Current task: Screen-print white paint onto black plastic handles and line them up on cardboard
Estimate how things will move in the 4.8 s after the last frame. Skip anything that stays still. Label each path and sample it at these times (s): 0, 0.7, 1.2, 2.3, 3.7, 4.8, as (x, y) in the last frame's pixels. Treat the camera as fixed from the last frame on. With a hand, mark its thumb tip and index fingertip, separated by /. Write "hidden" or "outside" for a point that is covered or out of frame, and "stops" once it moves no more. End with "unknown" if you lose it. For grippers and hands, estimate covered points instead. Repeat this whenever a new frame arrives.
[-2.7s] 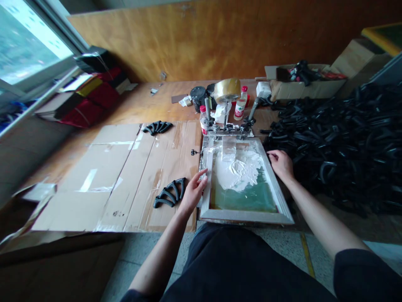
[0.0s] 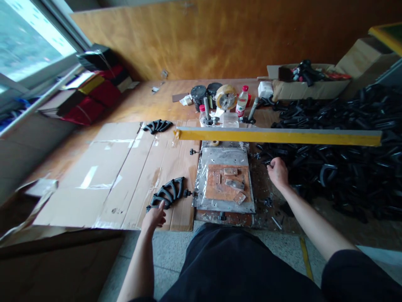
aluminium screen-printing frame: (270, 136) (272, 132) (240, 178) (236, 179) (224, 130) (224, 130)
small paint-covered squeegee: (231, 121) (231, 121) (231, 121) (229, 184) hidden hidden
black plastic handle: (168, 193) (168, 193) (168, 193) (168, 193) (168, 193) (162, 182)
black plastic handle: (161, 198) (161, 198) (161, 198) (161, 198) (161, 198) (154, 183)
black plastic handle: (153, 207) (153, 209) (153, 209) (153, 209) (153, 209) (145, 186)
black plastic handle: (270, 163) (231, 178) hidden hidden (151, 226) (138, 193)
left hand: (167, 200)/(166, 213) (187, 139)/(196, 144) (202, 176)/(206, 173) (208, 183)/(204, 175) (154, 219)/(163, 219) (168, 195)/(163, 186)
right hand: (268, 166)/(269, 163) (237, 180)/(231, 176) unknown

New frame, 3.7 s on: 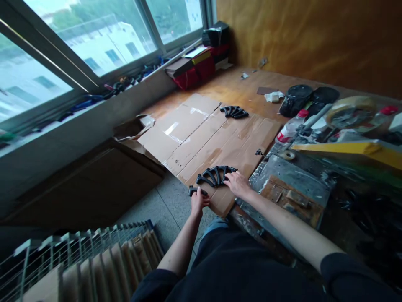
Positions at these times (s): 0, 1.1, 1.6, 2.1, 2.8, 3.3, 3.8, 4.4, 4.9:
aluminium screen-printing frame: (358, 151) (358, 151) (358, 151) (358, 151) (358, 151) (375, 190) (298, 210) (293, 209) (314, 220)
small paint-covered squeegee: hidden hidden (346, 151) (346, 151) (346, 151) (346, 151) (346, 151) (299, 206) (324, 176)
black plastic handle: (225, 173) (225, 173) (231, 133) (235, 127) stops
black plastic handle: (218, 174) (219, 163) (226, 129) (231, 124) stops
black plastic handle: (211, 177) (212, 159) (222, 126) (226, 122) stops
black plastic handle: (205, 180) (206, 158) (216, 125) (221, 121) stops
black plastic handle: (197, 191) (198, 160) (210, 127) (216, 121) stops
left hand: (201, 187)/(206, 192) (218, 176)/(216, 166) (225, 139)/(224, 134) (224, 136)/(220, 127) (224, 161)/(217, 154) (311, 138)/(312, 143) (273, 190)/(268, 177) (271, 189)/(269, 179) (284, 178)/(282, 175)
right hand: (224, 182)/(226, 180) (217, 179)/(217, 177) (217, 191)/(217, 182) (223, 174)/(224, 177) (355, 273)/(349, 255) (297, 212)/(288, 201) (326, 188)/(347, 172) (306, 214)/(295, 207) (359, 178)/(368, 164)

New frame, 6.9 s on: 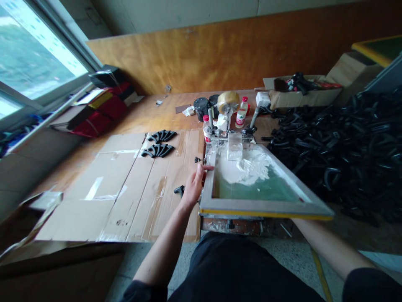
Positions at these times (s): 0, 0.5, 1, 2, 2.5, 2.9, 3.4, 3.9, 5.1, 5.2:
aluminium screen-printing frame: (254, 179) (241, 185) (240, 184) (275, 140) (275, 140) (275, 140) (265, 162) (240, 185) (268, 160) (278, 136)
small paint-covered squeegee: (235, 147) (232, 172) (234, 193) (234, 131) (234, 131) (234, 131) (234, 131) (232, 164) (234, 128) (234, 128)
black plastic handle: hidden hidden hidden (221, 194) (212, 194) (201, 194) (178, 194) stops
black plastic handle: hidden hidden hidden hidden (275, 165) (236, 180) (233, 184) hidden (235, 184) (235, 184)
left hand: (203, 166)/(214, 170) (215, 189)/(211, 179) (215, 189)/(211, 180) (224, 193)/(229, 199) unknown

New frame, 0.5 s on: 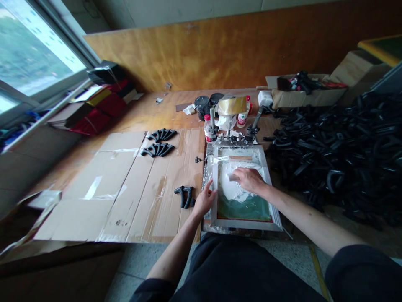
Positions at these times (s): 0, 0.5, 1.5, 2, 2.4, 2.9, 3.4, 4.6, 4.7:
aluminium screen-printing frame: (242, 186) (242, 186) (283, 146) (283, 146) (283, 146) (272, 167) (242, 187) (272, 164) (284, 139)
small paint-covered squeegee: (234, 175) (237, 197) (238, 134) (238, 134) (238, 134) (238, 134) (234, 167) (236, 129) (236, 129)
black plastic handle: hidden hidden (223, 197) (214, 198) (204, 200) (180, 203) stops
black plastic handle: hidden hidden hidden (277, 166) (238, 182) (234, 186) hidden (237, 186) (237, 186)
left hand: (215, 191)/(212, 180) (216, 190)/(212, 181) (225, 195)/(230, 202) unknown
right hand: (236, 180)/(234, 179) (239, 195)/(234, 195) (233, 192)/(235, 194) (277, 163)/(276, 161) (229, 192)/(227, 179) (243, 186)/(241, 183) (235, 171)/(234, 165) unknown

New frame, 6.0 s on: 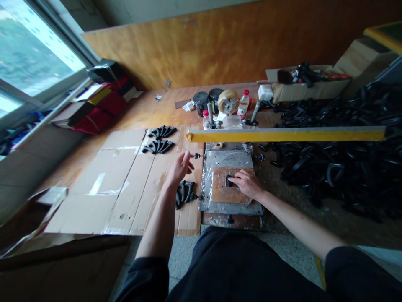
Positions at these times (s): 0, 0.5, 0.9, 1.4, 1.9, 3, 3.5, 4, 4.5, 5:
aluminium screen-printing frame: (276, 135) (246, 182) (241, 180) (241, 181) (251, 177) (275, 135) (275, 135) (245, 183) (240, 181) (240, 181)
small paint-covered squeegee: (234, 122) (234, 122) (232, 168) (234, 191) (235, 122) (235, 122) (235, 122) (235, 122) (236, 187) (236, 186)
black plastic handle: (230, 180) hidden hidden hidden hidden hidden (163, 204) stops
black plastic handle: hidden hidden hidden hidden hidden (272, 161) (230, 181) hidden hidden hidden
left hand: (188, 154)/(193, 162) (210, 181)/(212, 175) (214, 186)/(211, 178) (214, 187)/(211, 178) (201, 165)/(211, 166) unknown

